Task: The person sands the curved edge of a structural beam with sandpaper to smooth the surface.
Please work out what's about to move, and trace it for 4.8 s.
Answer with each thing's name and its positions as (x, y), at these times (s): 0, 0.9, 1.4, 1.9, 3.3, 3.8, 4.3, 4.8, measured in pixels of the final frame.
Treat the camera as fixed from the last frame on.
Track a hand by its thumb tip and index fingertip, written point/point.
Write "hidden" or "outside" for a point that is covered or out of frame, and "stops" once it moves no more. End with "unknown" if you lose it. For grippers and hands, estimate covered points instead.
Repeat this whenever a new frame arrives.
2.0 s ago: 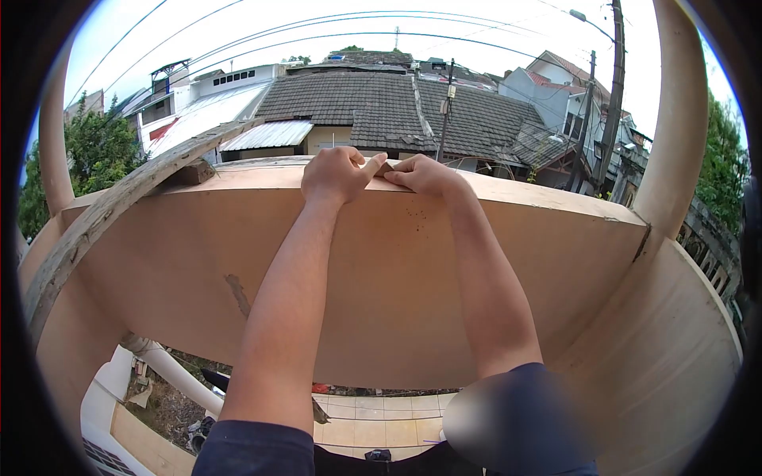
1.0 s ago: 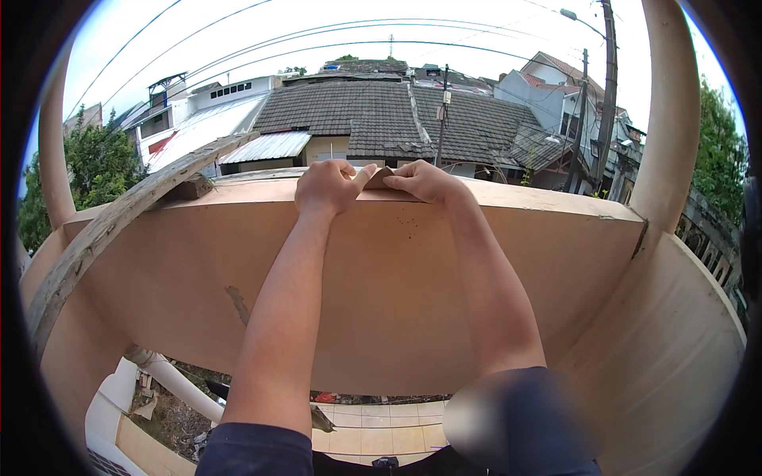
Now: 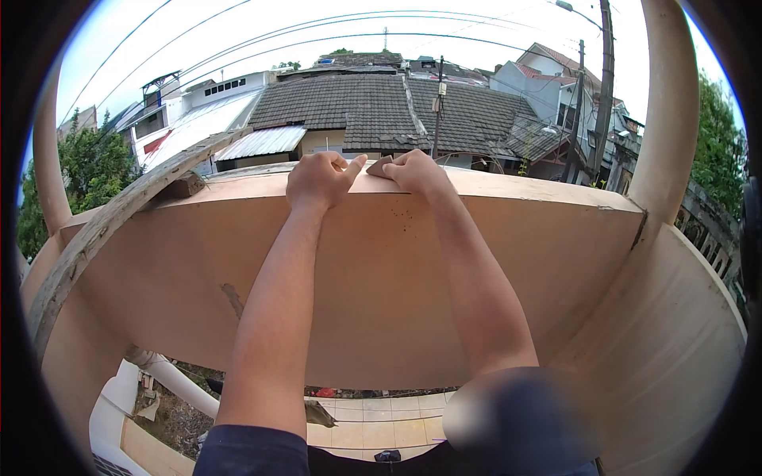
right hand: (384, 170)/(387, 174) (373, 177)/(372, 177) (376, 177)/(376, 174) (377, 178)/(378, 177) (379, 175)/(384, 180) (384, 171)/(392, 170) (386, 170)/(391, 170) (384, 174)/(384, 172)

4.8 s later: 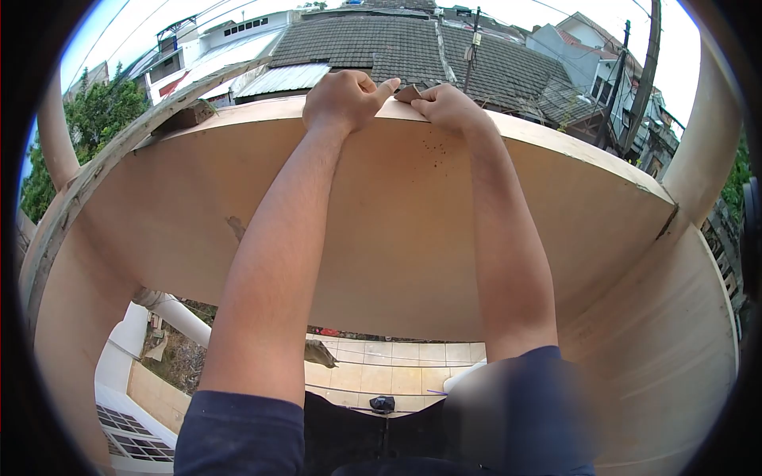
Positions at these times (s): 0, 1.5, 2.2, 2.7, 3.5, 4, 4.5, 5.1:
left hand: (396, 85)/(370, 98) (398, 89)/(371, 99) (396, 88)/(370, 95) (394, 79)/(366, 84) (399, 72)/(368, 66) (399, 70)/(365, 68) (402, 73)/(368, 79) (404, 76)/(366, 82)
right hand: (415, 103)/(416, 103) (410, 105)/(411, 107) (409, 99)/(415, 103) (402, 100)/(402, 103) (409, 100)/(412, 103) (404, 107)/(402, 106) stops

